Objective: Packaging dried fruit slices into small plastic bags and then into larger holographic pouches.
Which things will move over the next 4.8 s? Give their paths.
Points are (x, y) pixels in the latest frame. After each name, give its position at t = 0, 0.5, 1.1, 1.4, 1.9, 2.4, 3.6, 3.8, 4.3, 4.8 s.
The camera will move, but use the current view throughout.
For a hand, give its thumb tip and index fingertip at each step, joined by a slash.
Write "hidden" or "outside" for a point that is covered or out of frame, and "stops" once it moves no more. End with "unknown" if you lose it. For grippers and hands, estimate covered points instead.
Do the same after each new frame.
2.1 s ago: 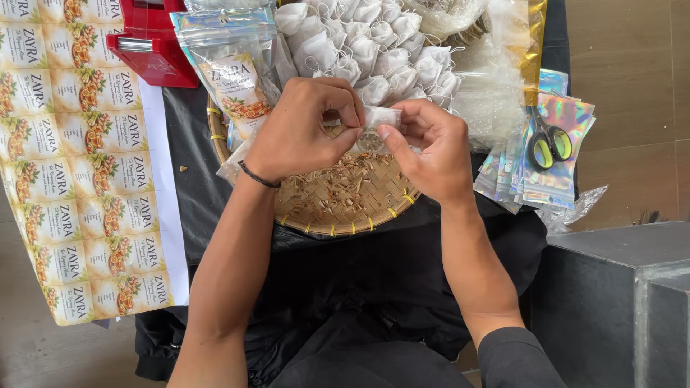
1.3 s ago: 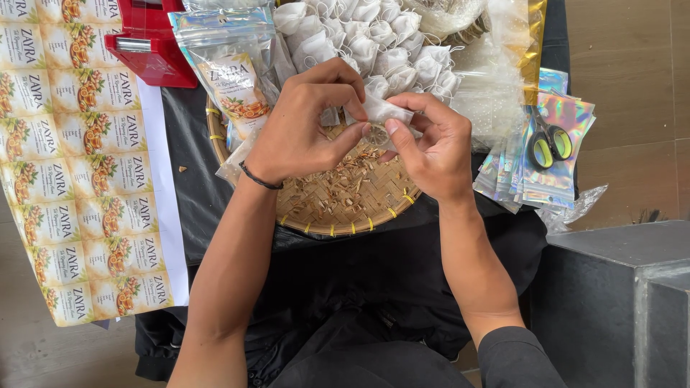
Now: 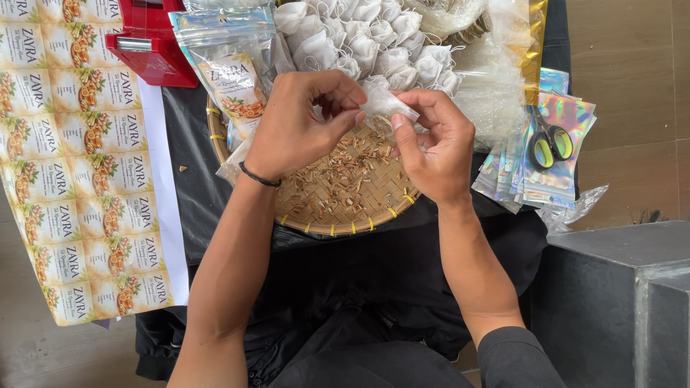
small clear bag with tea bag and dried citrus slice: (383, 110) (383, 111) (386, 117) (386, 117) (389, 122) (388, 123) (390, 126) (391, 127) (390, 129) (383, 129)
left hand: (358, 119)/(360, 107) (357, 115)/(356, 114) (358, 118)/(355, 119) (357, 117)/(357, 118) (359, 123)/(356, 124) (356, 122)/(353, 126) (357, 123)/(352, 127) (358, 120)/(353, 124) (371, 117)/(363, 125) (367, 125)/(352, 133)
right hand: (395, 122)/(401, 103) (394, 123)/(400, 103) (395, 124)/(406, 101) (394, 125)/(394, 92) (386, 133)/(391, 112) (385, 133)/(395, 115) (392, 135)/(402, 112) (395, 135)/(402, 114) (399, 136)/(407, 115) (390, 139)/(394, 107)

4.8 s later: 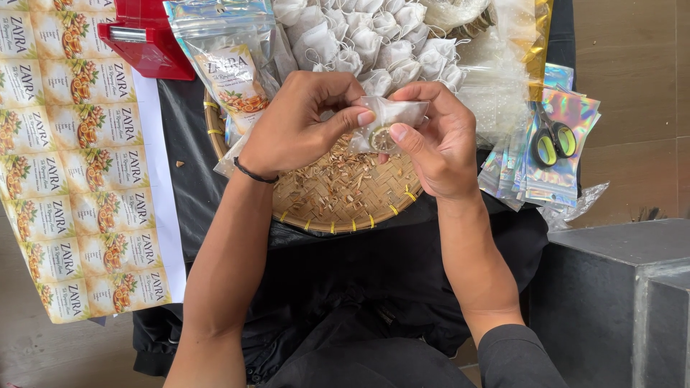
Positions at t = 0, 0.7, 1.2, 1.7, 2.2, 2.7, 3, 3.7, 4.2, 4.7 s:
small clear bag with tea bag and dried citrus slice: (387, 123) (393, 120) (374, 120) (372, 119) (374, 122) (364, 123) (362, 123) (363, 128) stops
left hand: (371, 118)/(356, 126) (372, 122)/(362, 125) (380, 139)/(371, 110) (378, 129)/(366, 109) (368, 116)/(356, 121) (367, 124)/(362, 110) (364, 129)/(364, 116) (365, 121)/(358, 124) (367, 122)/(359, 119) (372, 126)/(362, 120)
right hand: (394, 133)/(399, 99) (403, 131)/(412, 95) (373, 139)/(394, 106) (387, 130)/(394, 115) (388, 130)/(394, 118) (396, 130)/(394, 119) (387, 129)/(388, 125) (393, 126)/(400, 111) (386, 124)/(389, 117) (388, 127)/(387, 121)

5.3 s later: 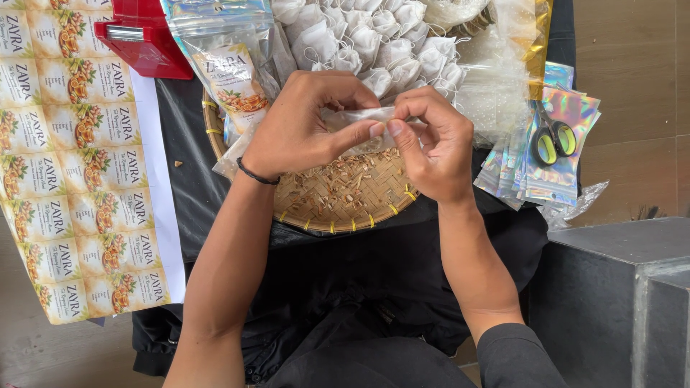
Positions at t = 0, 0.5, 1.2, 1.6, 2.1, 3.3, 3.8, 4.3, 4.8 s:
small clear bag with tea bag and dried citrus slice: (368, 125) (380, 121) (390, 117) (392, 117) (390, 122) (386, 129) (382, 130) (381, 122) (386, 113)
left hand: (380, 130)/(373, 113) (382, 124)/(372, 104) (367, 114)/(359, 117) (365, 115)/(360, 118) (371, 121)/(362, 122) (376, 130)/(361, 127) (373, 130)/(364, 129) (374, 120)/(363, 120) (362, 109)/(354, 109)
right hand: (391, 127)/(394, 125) (403, 115)/(408, 115) (415, 107)/(419, 108) (421, 107)/(424, 106) (420, 108)/(423, 108) (413, 114)/(420, 116) (407, 115)/(414, 118) (405, 116)/(410, 116) (418, 110)/(421, 108)

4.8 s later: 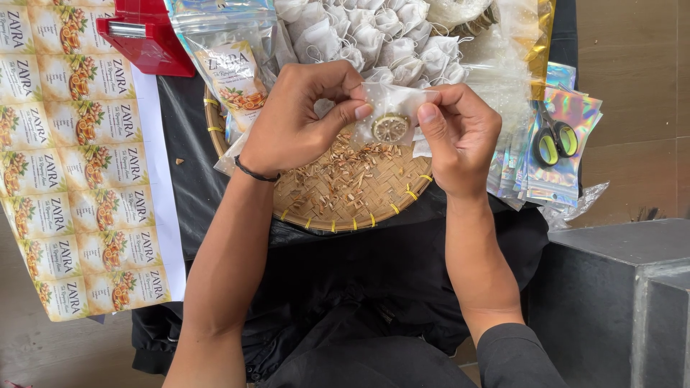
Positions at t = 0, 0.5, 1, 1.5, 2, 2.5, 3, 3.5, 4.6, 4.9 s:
small clear bag with tea bag and dried citrus slice: (391, 114) (363, 117) (297, 146) (267, 156) (268, 162) stops
small clear plastic bag with white dots: hidden hidden hidden hidden hidden hidden hidden hidden (500, 101) (527, 104)
left hand: (367, 110)/(359, 110) (370, 103)/(347, 95) (395, 207)/(390, 187) (389, 181)/(375, 163) (404, 121)/(400, 110) (371, 137)/(374, 127) (368, 135)/(369, 136) (369, 132)/(365, 133) (373, 129)/(365, 137) (381, 128)/(366, 134)
right hand: (422, 112)/(424, 110) (372, 143)/(388, 115) (344, 164)/(352, 136) (354, 150)/(363, 135) (404, 151)/(405, 132) (488, 126)/(499, 116) (508, 99)/(513, 81) (470, 131)/(481, 109) (531, 99)/(518, 104) (562, 104)/(557, 101)

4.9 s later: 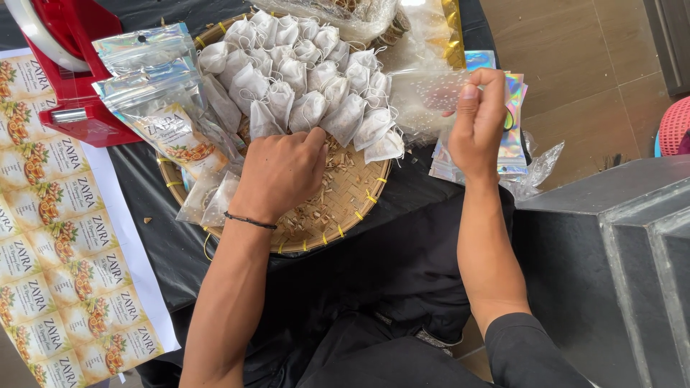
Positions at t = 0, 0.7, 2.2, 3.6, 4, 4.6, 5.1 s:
small clear plastic bag with white dots: (440, 93) (329, 120) (309, 142) (310, 151) (312, 153) (320, 156) (315, 146)
left hand: (319, 145)/(307, 153) (298, 118)/(304, 132) (290, 113)/(286, 165) (296, 113)/(293, 169) (305, 122)/(315, 155) (310, 185)/(332, 140) (312, 172)/(321, 148)
right hand: (468, 86)/(464, 84) (354, 138)/(364, 131) (322, 144)/(316, 112) (315, 146)/(319, 145) (310, 151)/(314, 147) (312, 155)/(315, 157) (318, 157)/(322, 162)

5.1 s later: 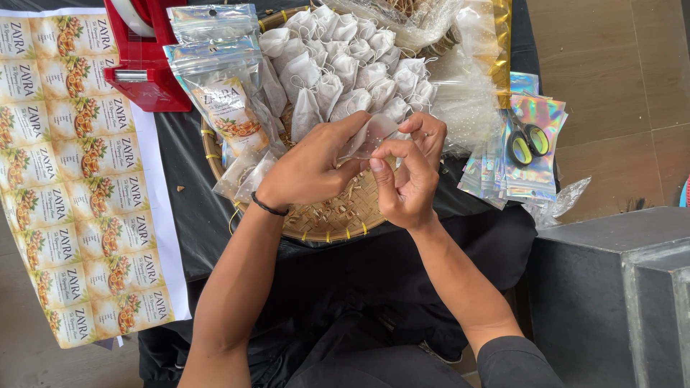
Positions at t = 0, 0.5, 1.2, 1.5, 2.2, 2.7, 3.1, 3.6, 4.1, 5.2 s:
small clear plastic bag with white dots: (368, 141) (363, 144) (366, 160) (364, 159) (362, 160) (362, 157) (335, 114) (337, 115) (330, 106) (330, 112)
white drawstring tea bag: (419, 126) (419, 126) (419, 126) (419, 126) (419, 126) (419, 126) (419, 126) hidden hidden (366, 109)
left hand: (358, 166)/(372, 145) (357, 163)/(370, 140) (336, 173)/(370, 156) (338, 173)/(370, 157) (349, 173)/(365, 162) (351, 175)/(365, 159) (364, 143)/(356, 120) (350, 153)/(356, 128) (350, 137)/(344, 115) (365, 139)/(347, 126)
right hand: (371, 152)/(373, 158) (365, 163)/(358, 146) (352, 168)/(346, 177) (349, 166)/(343, 173) (348, 176)/(341, 176) (355, 170)/(359, 189) (381, 150)/(374, 132) (361, 110)/(360, 85) (360, 118)/(370, 90) (381, 131)/(380, 123)

